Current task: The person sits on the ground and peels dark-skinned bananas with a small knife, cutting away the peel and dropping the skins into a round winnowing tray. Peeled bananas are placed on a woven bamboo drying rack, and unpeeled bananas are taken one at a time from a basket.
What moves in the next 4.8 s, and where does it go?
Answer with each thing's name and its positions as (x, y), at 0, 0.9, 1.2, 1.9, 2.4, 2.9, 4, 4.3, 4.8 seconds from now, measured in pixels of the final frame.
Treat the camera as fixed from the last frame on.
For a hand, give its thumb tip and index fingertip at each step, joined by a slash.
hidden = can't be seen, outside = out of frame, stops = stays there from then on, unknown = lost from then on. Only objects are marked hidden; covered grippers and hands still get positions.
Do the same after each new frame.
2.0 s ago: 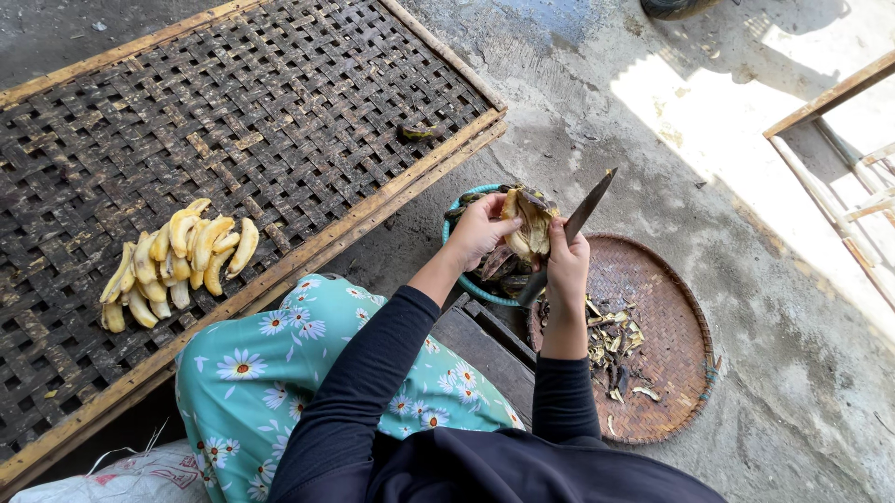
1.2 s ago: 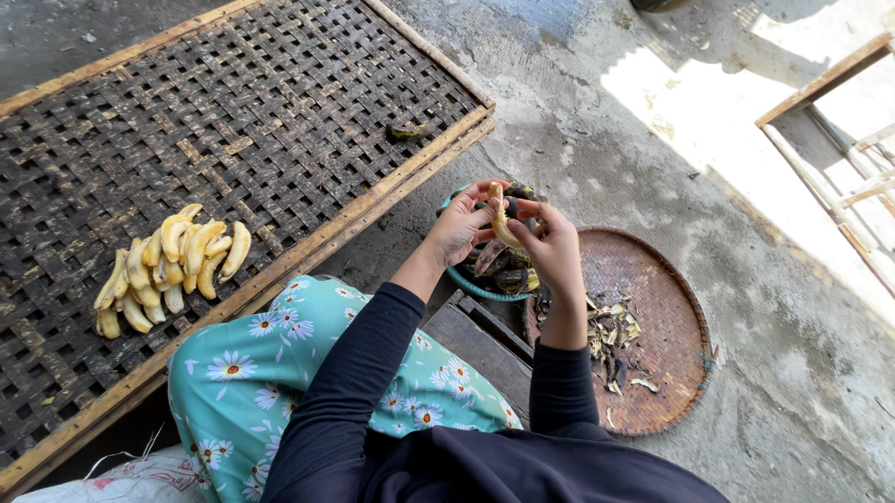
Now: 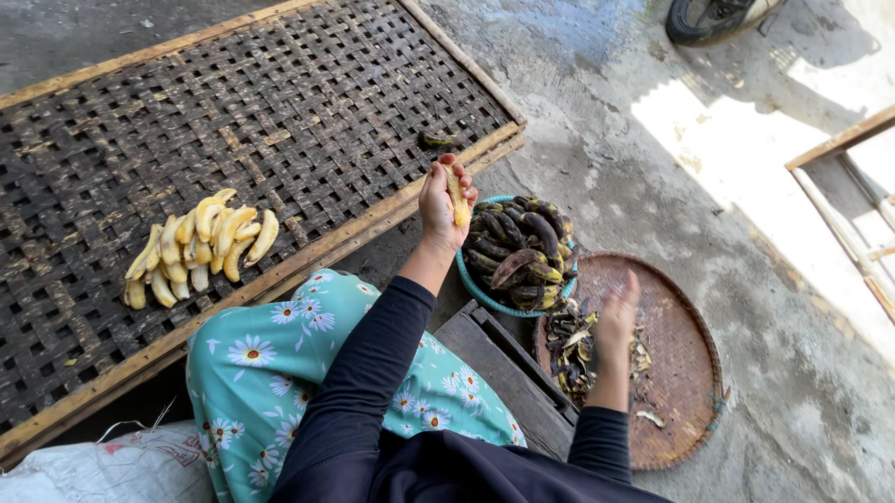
small knife: hidden (403, 225) (401, 219) (401, 181) (402, 160) (421, 135) (495, 191) (500, 185) (516, 205)
small ripe banana: (457, 194) (373, 188) (367, 190) (356, 189) (301, 196) hidden (239, 203) stops
small dark-skinned banana: (441, 140) (441, 140) (441, 140) (441, 140) (441, 140) hidden (503, 210) (508, 193) (522, 197)
left hand: (435, 161)/(450, 158) (357, 152)/(374, 152) (355, 156)/(372, 155) (347, 157)/(371, 146) (328, 177)/(321, 172) (286, 185)/(266, 158) (495, 205)/(491, 182) (494, 205)/(493, 196) (503, 200)/(507, 185)
right hand: (614, 284)/(636, 274) (413, 239)/(406, 200) (403, 229)/(395, 191) (387, 200)/(378, 169) (390, 166)/(391, 123) (430, 151)/(432, 130) (499, 217)/(532, 177) (503, 207)/(517, 182) (524, 200)/(523, 190)

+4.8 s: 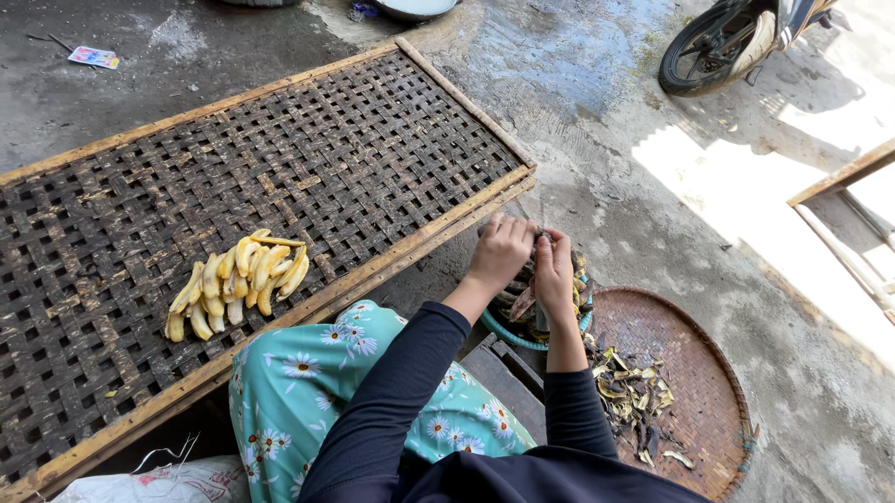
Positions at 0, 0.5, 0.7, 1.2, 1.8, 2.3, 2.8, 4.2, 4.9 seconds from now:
small knife: (534, 240) (601, 319) (657, 367) (572, 295) (524, 238) (557, 223) (552, 236) (573, 243) (681, 337)
small dark-skinned banana: (537, 235) (508, 205) (469, 188) (493, 202) (498, 216) (506, 214) (519, 226) (530, 241) (521, 230)
left hand: (522, 237)/(525, 222) (507, 199)/(508, 187) (459, 178)/(463, 177) (480, 191)/(487, 192) (491, 209)/(499, 197) (501, 212)/(503, 199) (504, 217)/(514, 212) (530, 243)/(536, 236) (521, 245)/(519, 226)
right hand: (542, 235)/(540, 226) (623, 294)/(601, 291) (684, 352)/(658, 347) (559, 279)/(575, 258) (517, 234)/(519, 233) (530, 227)/(532, 218) (534, 226)/(528, 230) (547, 238)/(544, 237) (665, 318)/(686, 329)

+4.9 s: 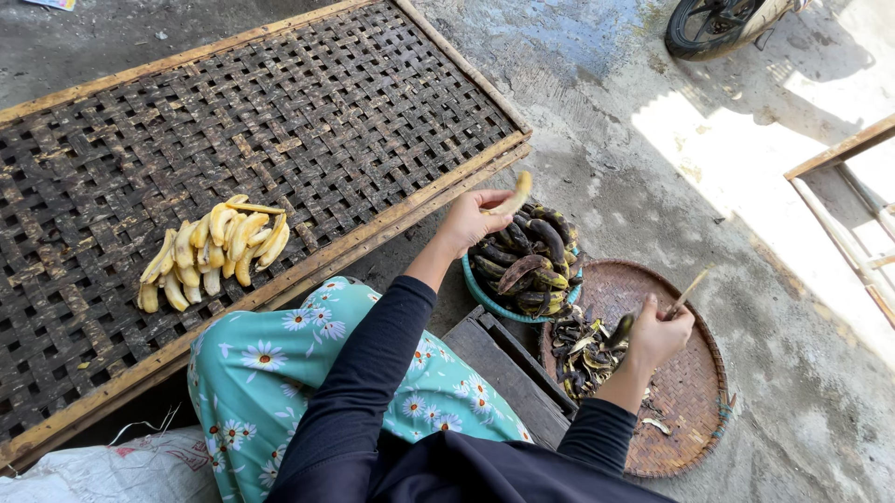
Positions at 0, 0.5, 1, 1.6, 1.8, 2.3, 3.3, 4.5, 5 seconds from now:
small knife: (668, 312) (497, 264) (424, 230) (413, 229) (416, 227) (415, 209) (413, 178) (618, 298) (569, 267)
small dark-skinned banana: (512, 200) (452, 180) (395, 176) (372, 178) (375, 180) (388, 191) (344, 196) (274, 235) (274, 235)
left hand: (511, 216)/(510, 196) (417, 149)/(438, 134) (368, 142)/(393, 131) (347, 140)/(375, 138) (352, 141)/(379, 142) (366, 150)/(388, 150) (363, 156)/(369, 148) (320, 222)/(302, 183) (461, 205)/(460, 185)
right hand: (654, 293)/(674, 304) (510, 244)/(502, 218) (430, 246)/(429, 204) (419, 242)/(417, 204) (418, 239)/(417, 200) (415, 221)/(413, 186) (403, 182)/(387, 124) (596, 294)/(606, 295) (552, 244)/(567, 246)

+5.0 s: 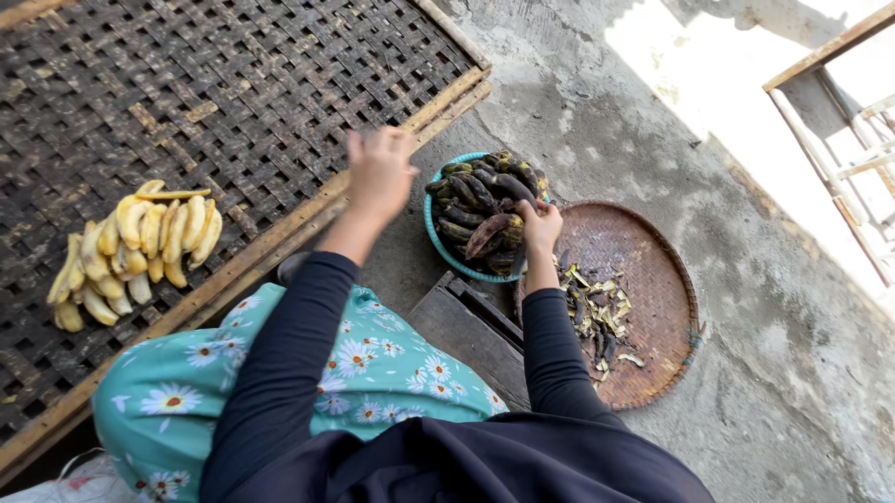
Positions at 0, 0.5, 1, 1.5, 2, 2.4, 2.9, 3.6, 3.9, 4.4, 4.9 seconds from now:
small knife: (540, 217) (569, 233) (528, 216) (527, 208) (549, 228) (564, 242) (615, 296) (515, 237) (615, 255) (597, 253) (567, 218)
large purple-black banana: (515, 189) (540, 219) (536, 227) (531, 225) (537, 226) (537, 233) (496, 188) (511, 199) (529, 231) (542, 227) (535, 223)
left hand: (415, 163)/(410, 139) (530, 234)/(532, 203) (526, 223)/(528, 194) (526, 220)/(524, 196) (526, 218)/(531, 198) (519, 223)/(545, 208) (494, 186)/(479, 149) (504, 193)/(515, 190) (515, 216)/(533, 202) (536, 234)/(536, 209) (529, 224)/(530, 209)
right hand: (521, 194)/(537, 193) (549, 235)/(562, 213) (529, 238)/(554, 204) (527, 230)/(550, 206) (549, 211)/(544, 214) (587, 214)/(559, 225) (638, 274)/(620, 275) (526, 256)/(522, 223) (622, 236)/(623, 208) (579, 244)/(580, 232) (552, 213)/(541, 217)

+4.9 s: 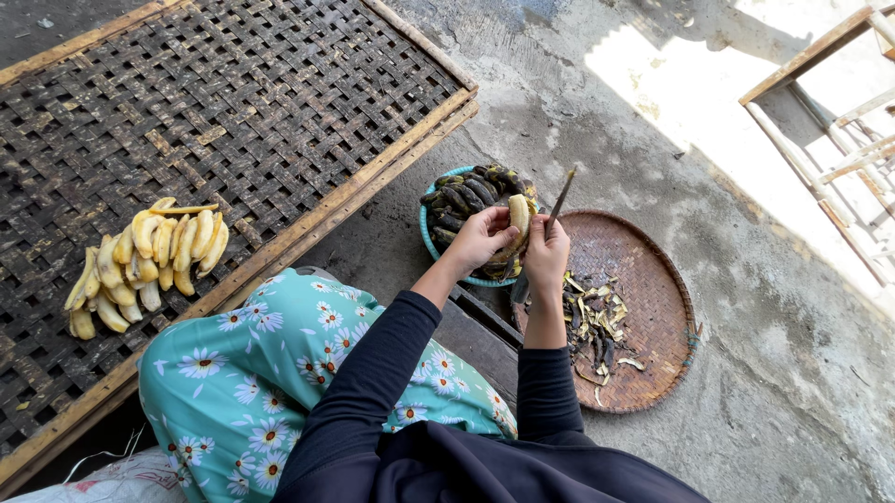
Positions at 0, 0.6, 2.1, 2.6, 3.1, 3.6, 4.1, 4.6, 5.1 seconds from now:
small knife: (551, 221) (556, 240) (422, 236) (421, 233) (435, 203) (452, 168) (472, 125) (608, 275) (500, 212)
large purple-black banana: (517, 221) (498, 216) (405, 192) (399, 198) (398, 198) (382, 187) (351, 163) (220, 230) (241, 232)
left hand: (516, 228)/(517, 215) (494, 210)/(501, 204) (378, 155)/(401, 149) (374, 158)/(394, 158) (378, 166)/(399, 164) (352, 155)/(385, 136) (345, 106)/(363, 110) (242, 195)/(220, 186) (465, 149)/(463, 145)
right hand: (537, 217)/(527, 221) (547, 221)/(541, 230) (431, 252)/(425, 215) (425, 240)/(421, 203) (417, 219)/(412, 184) (411, 192)/(402, 152) (449, 116)/(450, 58) (603, 268)/(618, 262) (485, 229)/(506, 220)

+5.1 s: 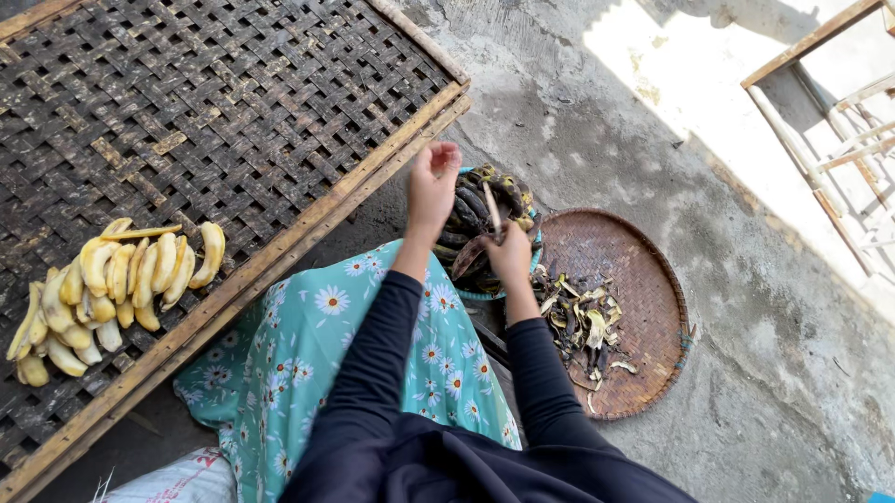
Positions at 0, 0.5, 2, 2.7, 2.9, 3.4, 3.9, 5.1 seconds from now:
small knife: (495, 218) (475, 230) (537, 283) (518, 250) (520, 241) (523, 238) (520, 310) hidden
reddish-brown banana: (471, 253) (469, 262) (535, 278) (540, 273) (541, 263) (521, 265) (478, 296) (461, 212)
left hand: (458, 157)/(455, 152) (424, 205)/(427, 200) (516, 279)/(515, 257) (507, 276)/(507, 261) (506, 265)/(512, 244) (506, 278)/(509, 252) (469, 292)/(492, 270) (463, 214)/(464, 202)
right hand: (479, 237)/(501, 226) (473, 251)/(485, 234) (540, 304)/(565, 275) (522, 275)/(546, 253) (524, 264)/(544, 248) (523, 260)/(536, 259) (544, 284)/(514, 290) (584, 277)/(606, 255)

